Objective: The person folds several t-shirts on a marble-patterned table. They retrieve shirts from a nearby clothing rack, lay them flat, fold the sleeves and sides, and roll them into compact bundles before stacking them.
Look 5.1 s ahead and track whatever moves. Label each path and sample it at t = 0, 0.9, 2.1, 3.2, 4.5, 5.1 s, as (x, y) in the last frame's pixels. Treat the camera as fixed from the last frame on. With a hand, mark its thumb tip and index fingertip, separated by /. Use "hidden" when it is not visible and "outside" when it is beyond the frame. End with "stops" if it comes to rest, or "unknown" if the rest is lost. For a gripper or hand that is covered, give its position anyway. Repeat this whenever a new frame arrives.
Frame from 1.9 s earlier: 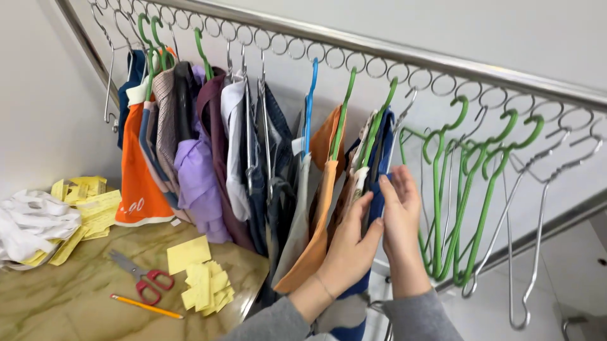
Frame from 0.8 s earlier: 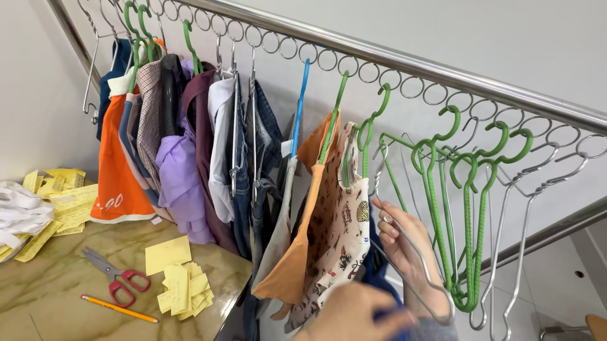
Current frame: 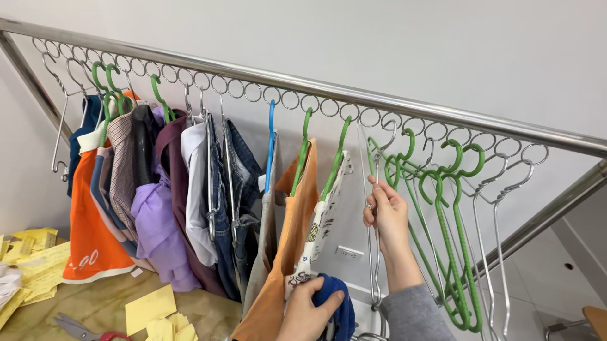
blue and white striped t-shirt: (336, 308) outside outside outside hidden outside
silver wire hanger: (376, 213) (387, 231) (387, 231) (387, 231) hidden hidden
left hand: (342, 291)/(338, 297) outside outside outside unknown
right hand: (375, 186)/(369, 175) outside outside outside outside outside

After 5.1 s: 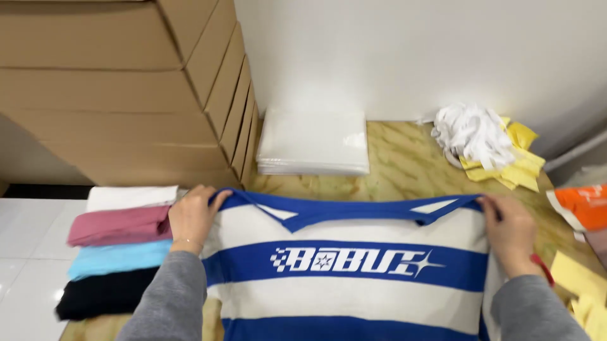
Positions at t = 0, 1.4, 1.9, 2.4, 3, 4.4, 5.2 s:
blue and white striped t-shirt: (351, 275) (350, 273) (349, 277) (352, 279) (351, 278) (356, 286) (354, 287)
left hand: (229, 192)/(212, 202) (201, 230)/(178, 230) (182, 240)/(170, 237) (310, 221)/(301, 201) (255, 220)/(254, 219) (376, 241)/(372, 244) (372, 243)/(365, 250)
right hand: (482, 199)/(482, 194) (527, 267)/(545, 279) (532, 272)/(572, 272) (519, 282)/(559, 275) (538, 278)/(565, 268) (422, 310)/(421, 305) (417, 319)/(415, 303)

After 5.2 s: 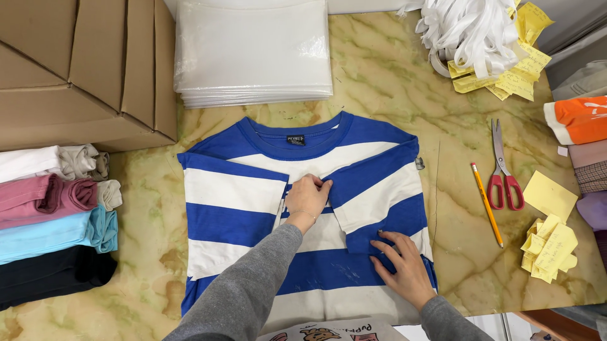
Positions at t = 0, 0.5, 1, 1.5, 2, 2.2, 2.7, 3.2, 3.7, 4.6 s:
blue and white striped t-shirt: (308, 232) (308, 234) (305, 229) (309, 222) (310, 247) (309, 249) (310, 260) (310, 262) (309, 271) (308, 274)
left hand: (331, 181)/(323, 188) (325, 170)/(324, 184) (237, 153)/(230, 146) (196, 160)/(190, 156) (183, 225)/(191, 214) (200, 204)/(186, 192) (187, 229)/(192, 226) (194, 228)/(196, 212) (202, 259)/(196, 223) (197, 260)/(192, 241)
right hand: (373, 257)/(373, 242) (373, 257)/(372, 244) (416, 176)/(428, 164) (405, 145)/(408, 134) (433, 189)/(419, 183) (411, 179)/(413, 166) (425, 204)/(413, 196) (411, 200)/(408, 189) (408, 234)/(409, 201) (415, 222)/(409, 212)

